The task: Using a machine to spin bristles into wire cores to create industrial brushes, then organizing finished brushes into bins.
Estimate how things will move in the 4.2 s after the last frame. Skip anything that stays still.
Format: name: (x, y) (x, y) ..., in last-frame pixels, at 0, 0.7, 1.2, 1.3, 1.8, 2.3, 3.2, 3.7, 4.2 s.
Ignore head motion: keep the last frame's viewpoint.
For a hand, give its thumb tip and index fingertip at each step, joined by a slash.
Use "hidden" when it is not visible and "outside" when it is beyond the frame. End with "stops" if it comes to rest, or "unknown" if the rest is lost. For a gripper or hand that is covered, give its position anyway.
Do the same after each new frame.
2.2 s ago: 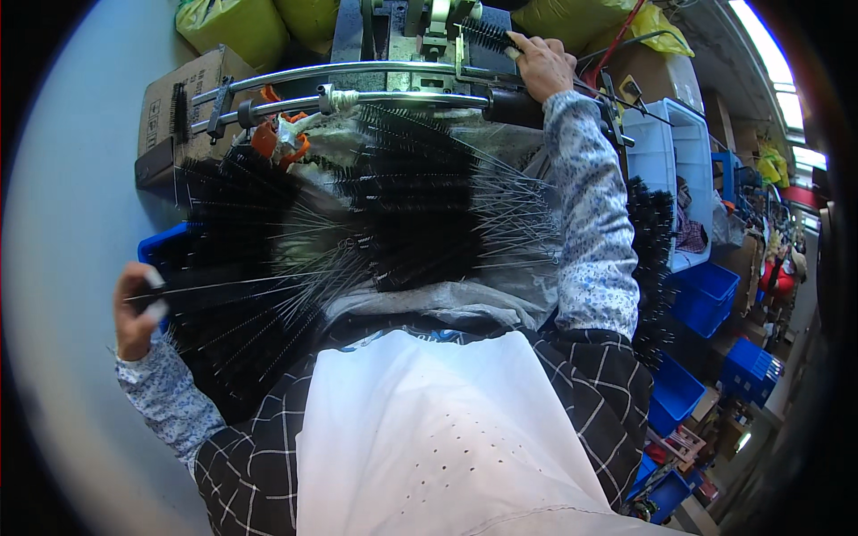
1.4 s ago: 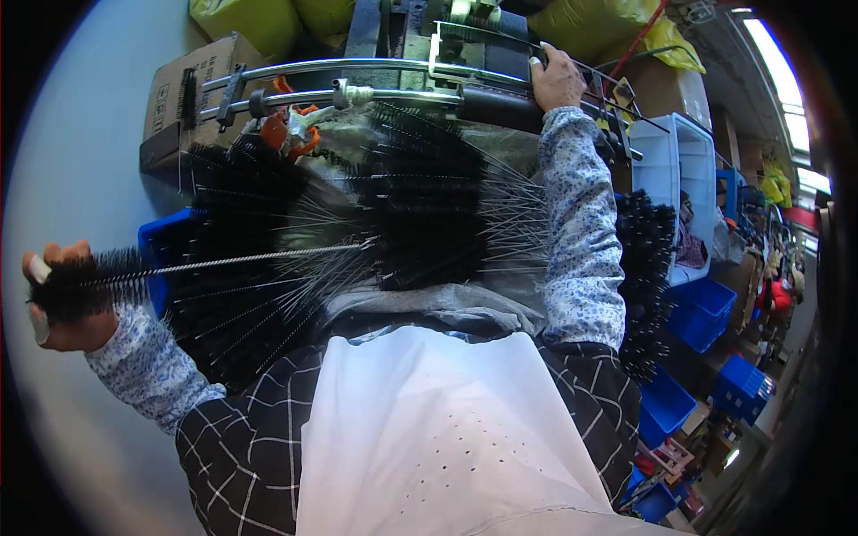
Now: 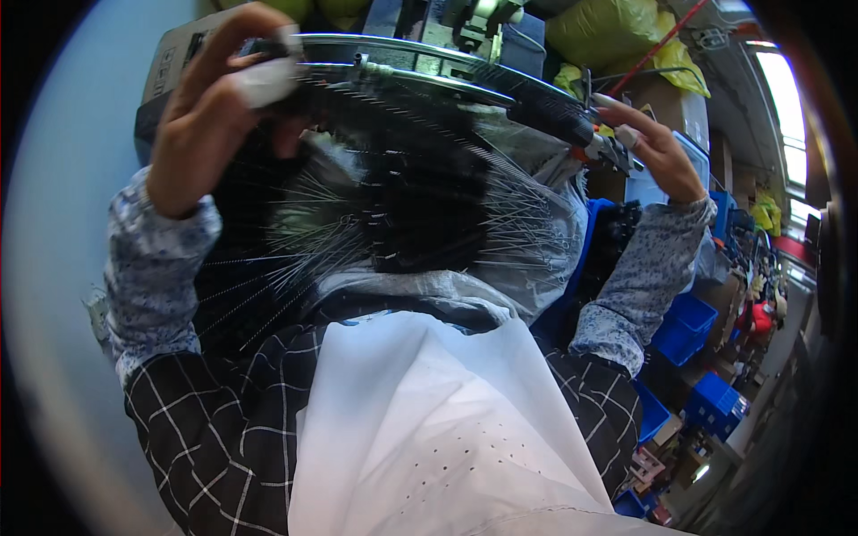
black bristle wire brush: (369, 105) (551, 63) (551, 55) (551, 49) (556, 55) (484, 25) (565, 55) hidden hidden
black bristle wire brush: hidden hidden hidden hidden hidden hidden (149, 249) (399, 189) (553, 66)
sliding metal carriage with black handle: (550, 115) (550, 115) (550, 115) (550, 115) (544, 117) (448, 84) (556, 119) (546, 116) (546, 116)
left hand: (251, 77)/(297, 37) (160, 230)/(174, 222) (171, 206)/(182, 194) (169, 179)/(187, 173) (164, 189)/(177, 178) (168, 245)/(156, 217) (61, 284)/(53, 277) (323, 218)/(331, 191) (185, 274)/(177, 246)
right hand: (617, 127)/(601, 101) (550, 70)/(550, 50) (546, 62)/(540, 42) (550, 57)/(540, 36) (574, 81)/(589, 67) (497, 42)/(507, 35) (600, 77)/(599, 69) (451, 215)/(426, 164) (552, 70)/(551, 52)

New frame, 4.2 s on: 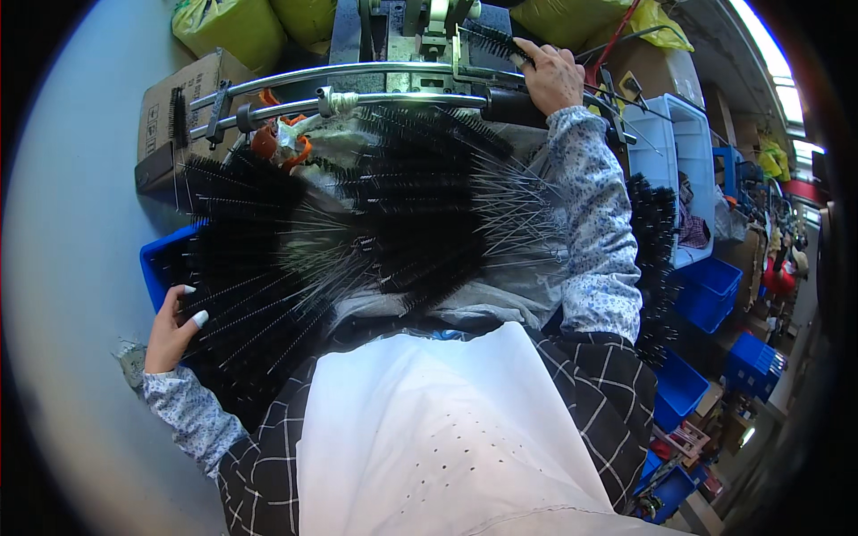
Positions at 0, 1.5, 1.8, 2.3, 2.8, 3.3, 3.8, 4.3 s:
black bristle wire brush: (523, 54) (453, 27) (430, 20) (533, 36) hidden hidden hidden hidden
black bristle wire brush: hidden (139, 283) (137, 277) (168, 242) (402, 145) (519, 46) (522, 38) (530, 38)
sliding metal carriage with black handle: (526, 110) (430, 99) (404, 97) (535, 103) (528, 108) stops
left hand: (202, 320)/(191, 295) (54, 363)/(46, 328) (48, 362)/(41, 322) (56, 356)/(44, 293) (311, 164)/(314, 120) (209, 260)/(191, 233) (209, 267)/(190, 244) (197, 271)/(174, 247)
right hand: (523, 57)/(519, 39) (472, 42)/(480, 35) (453, 41)/(461, 31) (567, 43)/(571, 39) (506, 150)/(490, 101) (527, 54)/(519, 33) (523, 44)/(509, 23) (548, 62)/(561, 45)

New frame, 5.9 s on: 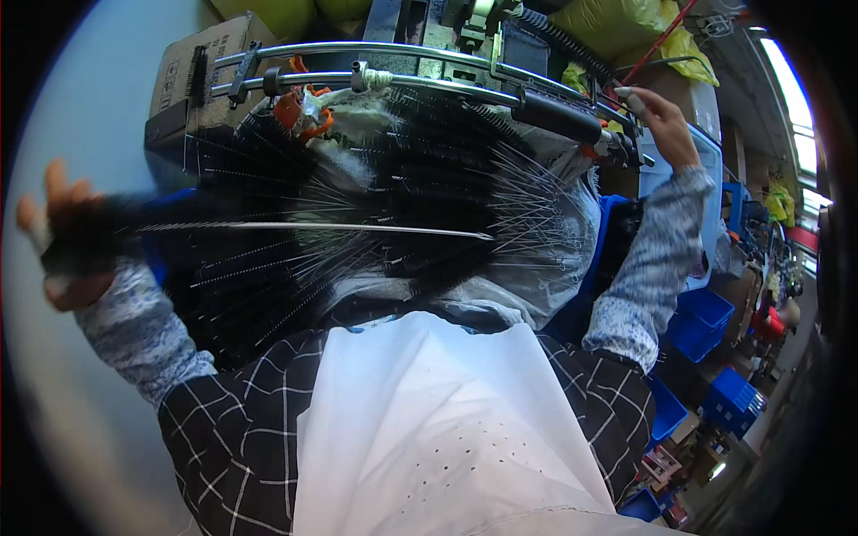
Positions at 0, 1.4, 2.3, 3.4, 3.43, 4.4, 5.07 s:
black bristle wire brush: (181, 228) (559, 47) (483, 21) hidden hidden hidden hidden
black bristle wire brush: hidden (233, 172) (232, 172) (361, 128) (383, 125) (555, 59) (555, 45)
black bristle wire brush: hidden hidden hidden hidden hidden (266, 195) (162, 184)
sliding metal carriage with black handle: (558, 118) (558, 118) (454, 87) (551, 113) stops
left hand: (39, 267)/(50, 184) (167, 180)/(169, 150) (148, 161)/(146, 128) (220, 99)/(246, 36) (260, 92)/(279, 33) (212, 206)/(210, 179) (71, 208)/(65, 202)
right hand: (631, 102)/(622, 88) (550, 52)/(545, 27) (506, 41)/(516, 34) (619, 145)/(605, 114) (598, 154)/(580, 113) (556, 64)/(553, 47) (552, 55)/(547, 31)

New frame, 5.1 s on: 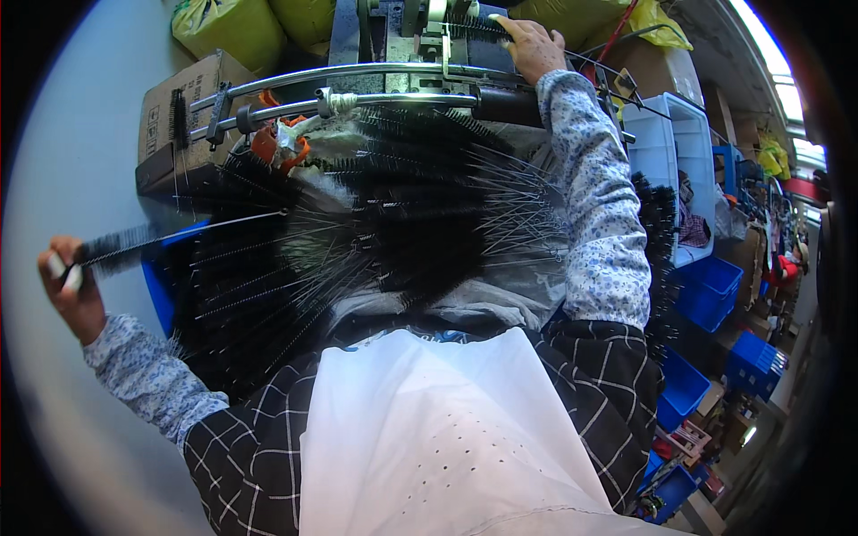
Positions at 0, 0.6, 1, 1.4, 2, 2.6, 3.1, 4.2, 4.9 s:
black bristle wire brush: (509, 33) (489, 28) (421, 20) (510, 33) hidden hidden hidden hidden hidden
black bristle wire brush: (150, 241) (136, 273) (157, 246) (149, 247) (373, 111) (513, 47) (507, 46) (448, 24) (529, 35)
black bristle wire brush: hidden hidden hidden hidden hidden hidden (203, 245) (125, 231) (130, 206)
sliding metal carriage with black handle: (516, 106) (478, 100) (396, 98) (517, 104) (516, 103) (516, 103) (516, 103) (432, 96) (532, 106)
left hand: (68, 277)/(62, 271) (35, 324)/(40, 304) (37, 284)/(38, 268) (41, 268)/(39, 246) (260, 98)/(263, 51) (225, 273)/(217, 232) (152, 271)/(145, 245) (28, 326)/(27, 303) (26, 294)/(20, 252)
right hand: (509, 44)/(499, 21) (509, 49)/(518, 33) (444, 38)/(452, 32) (537, 56)/(546, 41) (552, 113)/(530, 86) (509, 52)/(508, 36) (506, 50)/(501, 33) (471, 41)/(479, 30) (562, 51)/(564, 42)

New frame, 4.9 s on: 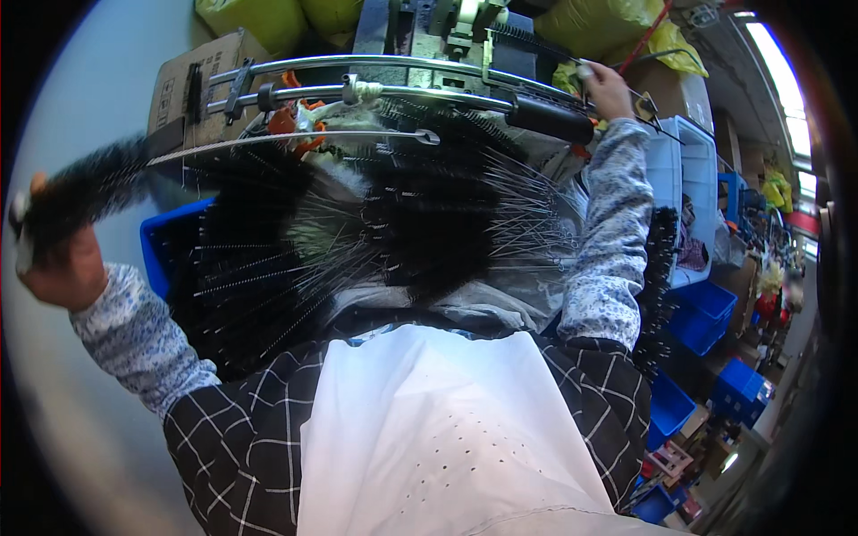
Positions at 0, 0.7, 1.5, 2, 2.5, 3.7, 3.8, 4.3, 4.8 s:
black bristle wire brush: (147, 163) (468, 106) (553, 67) (551, 52) (560, 56) (560, 53) (568, 55) (605, 111) (678, 216)
left hand: (26, 238)/(27, 193) (422, 85)/(429, 46) (441, 145)/(483, 123) (494, 168)/(486, 119) (483, 191)/(476, 150) (477, 189)/(472, 145) (469, 196)/(472, 149) (427, 152)/(439, 102) (457, 182)/(465, 141)
right hand: (586, 70)/(589, 62) (485, 137)/(481, 93) (552, 75)/(554, 56) (555, 65)/(540, 39) (571, 77)/(583, 62) (570, 74)/(576, 62) (589, 64)/(598, 57) (631, 137)/(627, 124) (672, 256)/(657, 242)

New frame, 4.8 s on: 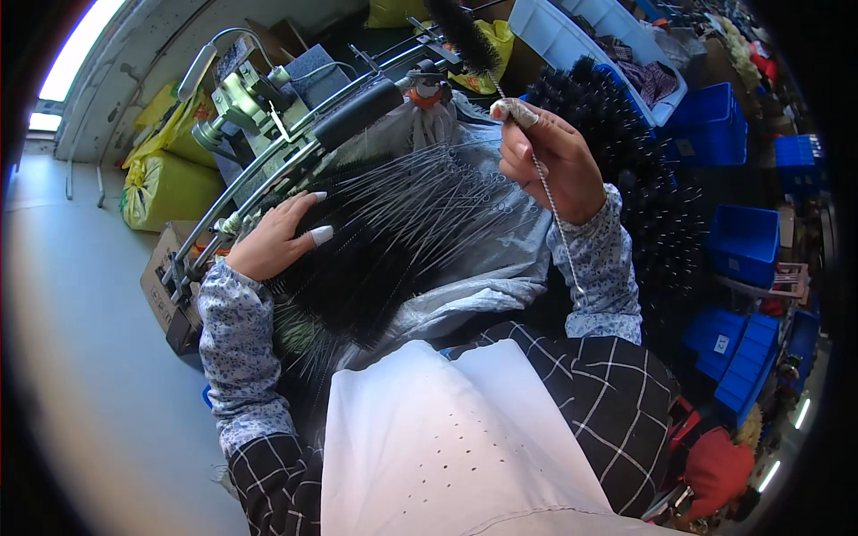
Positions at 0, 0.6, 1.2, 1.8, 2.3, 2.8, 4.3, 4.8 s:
black bristle wire brush: (488, 70) (481, 100) (406, 142) (336, 191) (394, 96) (442, 27) (419, 20) (415, 21)
right hand: (533, 110)/(495, 116) (533, 135)/(485, 140) (505, 177)/(464, 213) (484, 201)/(444, 240) (474, 154)/(426, 151) (470, 68)/(432, 74) (504, 9)/outside (487, 10)/(484, 2)

